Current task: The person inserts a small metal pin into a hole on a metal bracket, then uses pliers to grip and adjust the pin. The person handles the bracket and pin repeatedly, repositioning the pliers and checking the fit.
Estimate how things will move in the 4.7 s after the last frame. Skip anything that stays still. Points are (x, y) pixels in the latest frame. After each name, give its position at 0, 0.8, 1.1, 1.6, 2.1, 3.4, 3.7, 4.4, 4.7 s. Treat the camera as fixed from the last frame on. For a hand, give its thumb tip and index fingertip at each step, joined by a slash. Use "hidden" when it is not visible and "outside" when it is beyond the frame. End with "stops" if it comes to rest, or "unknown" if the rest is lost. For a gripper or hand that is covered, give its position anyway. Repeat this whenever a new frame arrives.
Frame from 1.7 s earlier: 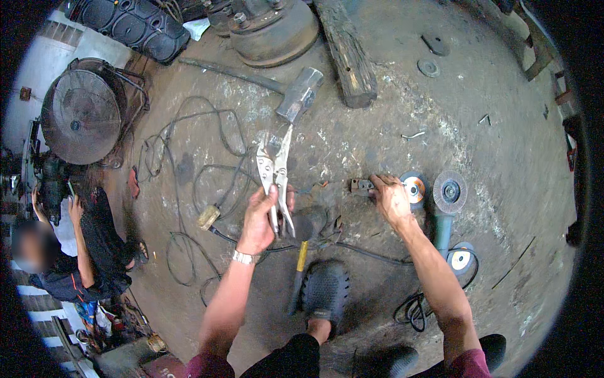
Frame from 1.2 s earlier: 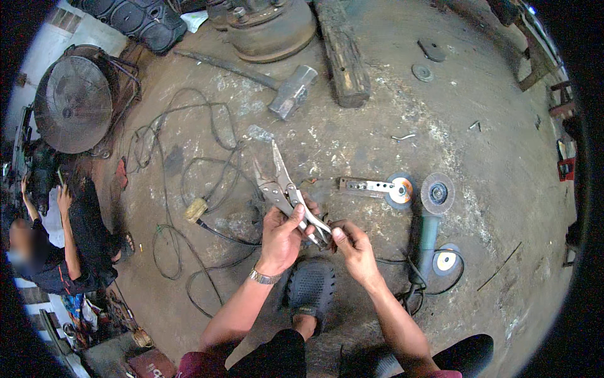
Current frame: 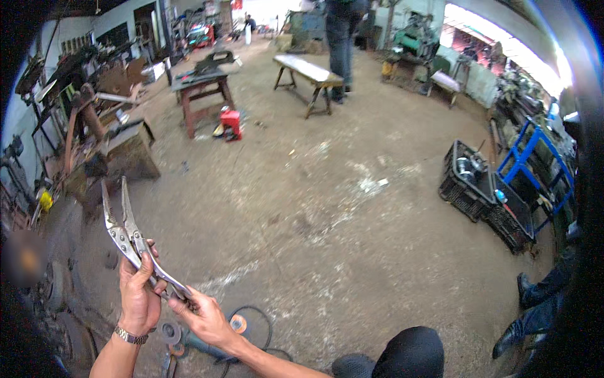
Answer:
silver long-nose locking pliers: (132, 244) (131, 247) (172, 242) (172, 254) (153, 271) (194, 328) (150, 327) (157, 344) (149, 347)
left hand: (143, 258)/(144, 249) (139, 250)/(142, 236) (180, 246)/(186, 237) (164, 247)/(180, 235) (107, 249)/(146, 262) (168, 318)/(186, 316) (131, 326)/(140, 321) (136, 351)/(144, 339) (131, 350)/(137, 340)
right hand: (168, 302)/(172, 299) (191, 302)/(195, 297) (225, 299)/(220, 304) (219, 303)/(220, 312) (209, 307)/(214, 301) (212, 304)/(215, 300) (191, 332)/(203, 322) (198, 342)/(220, 350) (199, 354)/(216, 347)

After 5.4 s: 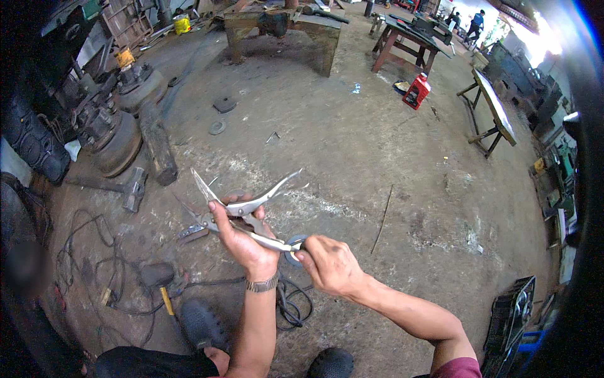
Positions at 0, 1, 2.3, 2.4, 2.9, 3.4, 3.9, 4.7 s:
silver long-nose locking pliers: (241, 215) (253, 211) (258, 189) (274, 189) (281, 195) (292, 193) (281, 201) (257, 202)
left hand: (204, 206)/(229, 200) (219, 196)/(238, 194) (259, 184)/(279, 185) (274, 189)/(295, 189) (290, 193)/(307, 197) (300, 192)/(318, 193) (285, 194)/(305, 195) (252, 192)/(279, 187)
right hand: (299, 250)/(310, 256) (297, 242)/(308, 245) (363, 204)/(352, 223) (357, 215)/(351, 231) (319, 255)/(334, 236) (327, 246)/(332, 235) (343, 231)/(342, 232) (310, 264)/(312, 289)

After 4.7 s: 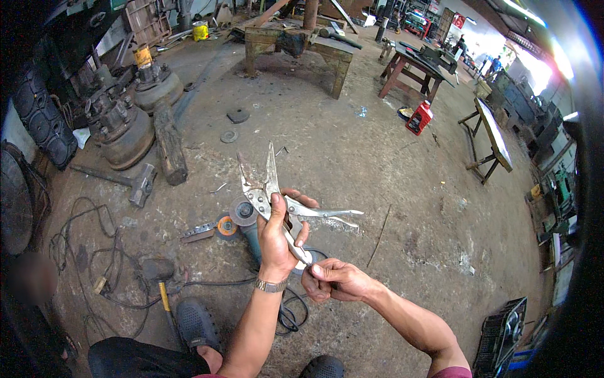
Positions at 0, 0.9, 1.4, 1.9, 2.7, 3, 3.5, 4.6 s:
silver long-nose locking pliers: (274, 203) (267, 206) (263, 206) (281, 203) (274, 207) (272, 205) (292, 128) (161, 233)
left hand: (271, 193)/(294, 192) (263, 196)/(287, 203) (270, 198)/(285, 199) (289, 200)/(305, 197) (278, 201)/(293, 196) (277, 198)/(292, 192) (303, 131)/(305, 147) (161, 235)/(169, 237)
right hand: (316, 263)/(315, 287) (301, 287)/(298, 291) (303, 277)/(310, 284) (320, 257)/(322, 259) (324, 249)/(322, 274) (320, 253)/(320, 273) (281, 279)/(282, 279) (198, 243)/(194, 233)

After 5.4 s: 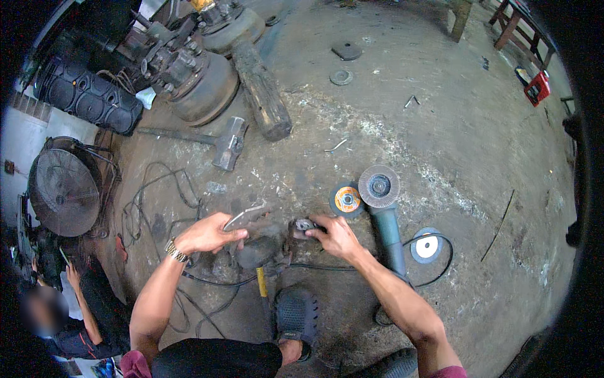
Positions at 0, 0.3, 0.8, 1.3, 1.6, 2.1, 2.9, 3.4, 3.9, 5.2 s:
silver long-nose locking pliers: (238, 220) (271, 248) (291, 274) (294, 271) (290, 272) (282, 273) (263, 233) (269, 243) (267, 252) (278, 248)
rusty metal bracket with holes: (305, 229) (328, 259) (343, 287) (347, 287) (342, 280) (325, 272) (310, 227) (324, 236) (328, 250) (334, 245)
left hand: (249, 233)/(243, 241) (268, 263)/(252, 254) (287, 291)/(268, 275) (288, 289)/(277, 270) (287, 292)/(279, 273) (274, 288)/(270, 281) (268, 255)/(264, 255) (266, 264)/(284, 254) (248, 275)/(277, 261) (256, 258)/(278, 245)
right hand: (308, 232)/(310, 220) (324, 263)/(326, 247) (335, 285)/(335, 266) (337, 287)/(340, 267) (333, 282)/(336, 262) (321, 275)/(320, 258) (311, 231)/(313, 217) (325, 242)/(327, 227) (327, 256)/(328, 240) (329, 251)/(328, 233)

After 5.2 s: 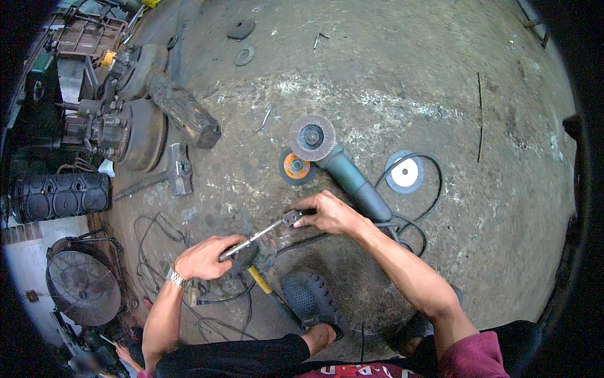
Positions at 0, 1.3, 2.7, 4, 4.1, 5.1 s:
silver long-nose locking pliers: (245, 244) (225, 197) (206, 229) (180, 145) (179, 149) (184, 166)
rusty metal bracket with holes: (293, 218) (284, 242) (264, 149) (243, 147) (246, 152) (262, 169)
left hand: (229, 262)/(245, 241) (224, 207)/(214, 191) (213, 245)/(202, 232) (183, 159)/(185, 161) (184, 160)/(185, 163) (185, 179)/(182, 182)
right hand: (298, 224)/(290, 208) (306, 248)/(301, 227) (266, 141)/(268, 125) (249, 144)/(245, 129) (251, 155)/(247, 139) (268, 176)/(259, 168)

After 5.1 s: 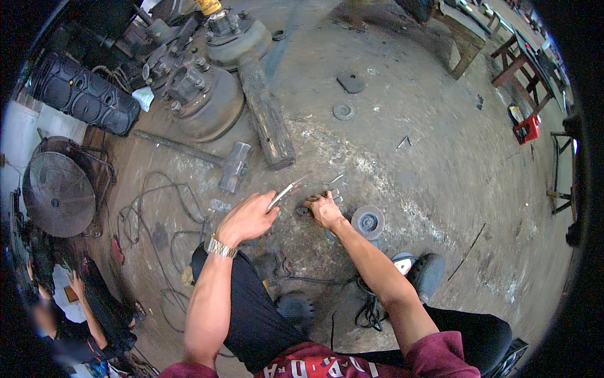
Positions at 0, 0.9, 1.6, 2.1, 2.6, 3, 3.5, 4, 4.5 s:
silver long-nose locking pliers: (279, 197) (279, 199) (255, 208) (270, 222) (276, 229) (276, 231) (277, 233) (273, 226) (275, 217)
rusty metal bracket with holes: (307, 208) (308, 208) (308, 200) (313, 216) (307, 214) (310, 220) (305, 217) (296, 212) (295, 207)
left hand: (277, 210)/(269, 207) (277, 213)/(270, 209) (259, 224)/(253, 222) (271, 236)/(264, 241) (283, 247)/(273, 252) (273, 246)/(267, 251) (275, 249)/(267, 242) (270, 239)/(261, 239) (272, 227)/(264, 226)
right hand: (309, 217)/(304, 205) (311, 219)/(305, 201) (313, 208)/(313, 189) (321, 226)/(316, 199) (315, 230)/(308, 201) (317, 234)/(308, 206) (313, 233)/(302, 204) (299, 224)/(291, 206) (300, 218)/(293, 203)

